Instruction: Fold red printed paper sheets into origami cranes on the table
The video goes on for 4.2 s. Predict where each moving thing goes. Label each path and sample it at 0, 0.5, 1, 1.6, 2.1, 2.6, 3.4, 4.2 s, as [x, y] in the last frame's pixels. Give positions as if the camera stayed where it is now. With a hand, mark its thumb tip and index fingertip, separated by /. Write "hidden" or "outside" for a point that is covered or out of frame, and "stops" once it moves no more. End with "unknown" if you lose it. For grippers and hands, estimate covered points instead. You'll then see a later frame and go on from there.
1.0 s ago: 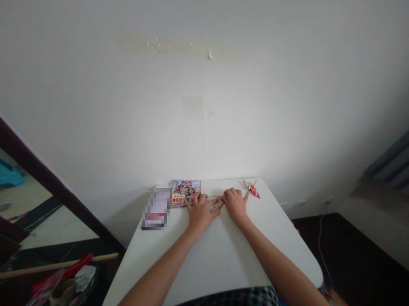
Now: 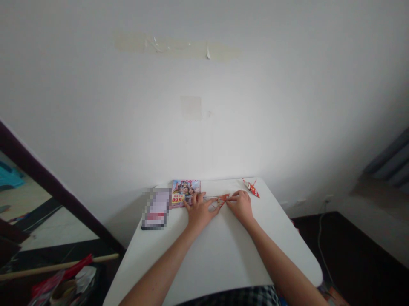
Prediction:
right hand: [228, 200]/[227, 199] [230, 197]/[229, 196] [232, 194]/[231, 194] [231, 194]/[231, 195] [228, 198]/[231, 195] [227, 197]/[227, 195] [224, 204]/[228, 195] [222, 206]/[228, 195]

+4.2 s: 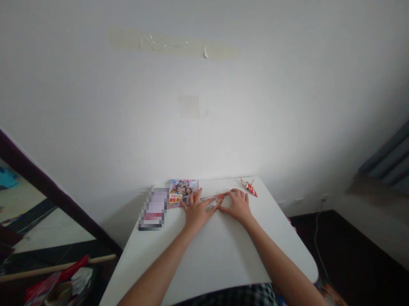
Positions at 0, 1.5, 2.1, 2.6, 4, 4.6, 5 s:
right hand: [220, 206]/[225, 194] [220, 206]/[225, 194] [224, 202]/[222, 201] [223, 202]/[222, 201] [229, 192]/[228, 193] [227, 196]/[227, 192] [221, 205]/[225, 193]

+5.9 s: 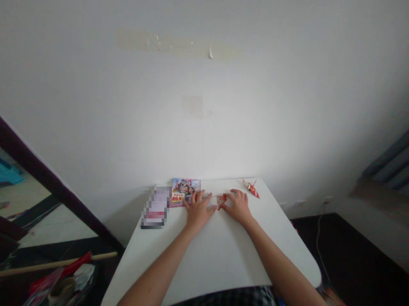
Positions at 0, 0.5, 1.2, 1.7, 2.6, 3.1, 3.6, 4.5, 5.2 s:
right hand: [222, 205]/[224, 195] [225, 201]/[223, 195] [227, 196]/[228, 198] [220, 202]/[222, 202] [221, 203]/[220, 202] [222, 203]/[221, 200] [228, 201]/[226, 195] [227, 201]/[223, 188] [227, 204]/[217, 200]

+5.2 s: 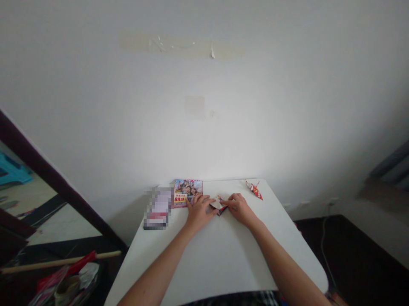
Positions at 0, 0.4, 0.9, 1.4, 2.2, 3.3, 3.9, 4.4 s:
right hand: [229, 206]/[220, 201] [228, 207]/[220, 204] [226, 210]/[221, 204] [225, 211]/[220, 205] [223, 212]/[221, 203] [223, 212]/[221, 200] [224, 205]/[221, 202] [223, 206]/[220, 199]

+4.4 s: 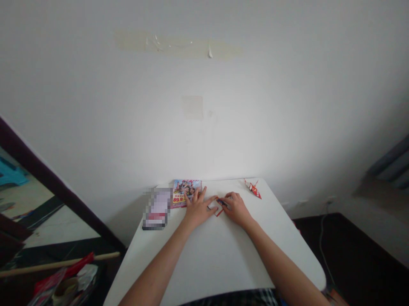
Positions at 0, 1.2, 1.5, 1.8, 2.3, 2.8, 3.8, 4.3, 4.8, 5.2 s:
right hand: [222, 205]/[219, 199] [223, 204]/[227, 208] [222, 205]/[219, 201] [222, 207]/[217, 198] [221, 207]/[218, 198] [221, 206]/[221, 201] [219, 205]/[215, 200] stops

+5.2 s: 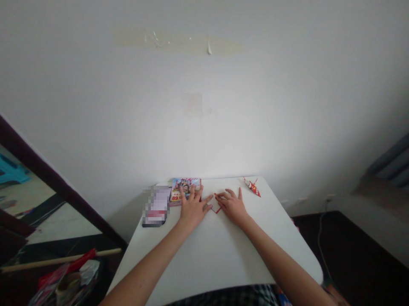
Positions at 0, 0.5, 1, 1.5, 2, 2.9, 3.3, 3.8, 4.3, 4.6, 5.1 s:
left hand: [212, 206]/[213, 196] [209, 209]/[212, 199] [205, 212]/[209, 201] [215, 203]/[217, 194] [215, 204]/[216, 195] [210, 215]/[210, 204] [207, 219]/[208, 207] [211, 208]/[212, 198] stops
right hand: [220, 203]/[214, 198] [219, 203]/[214, 198] [219, 203]/[213, 197] [219, 203]/[213, 197] [219, 202]/[214, 197] [218, 202]/[213, 197] [218, 202]/[214, 197] [219, 202]/[214, 196] [229, 199]/[222, 196] [232, 202]/[224, 200] [229, 202]/[223, 200]

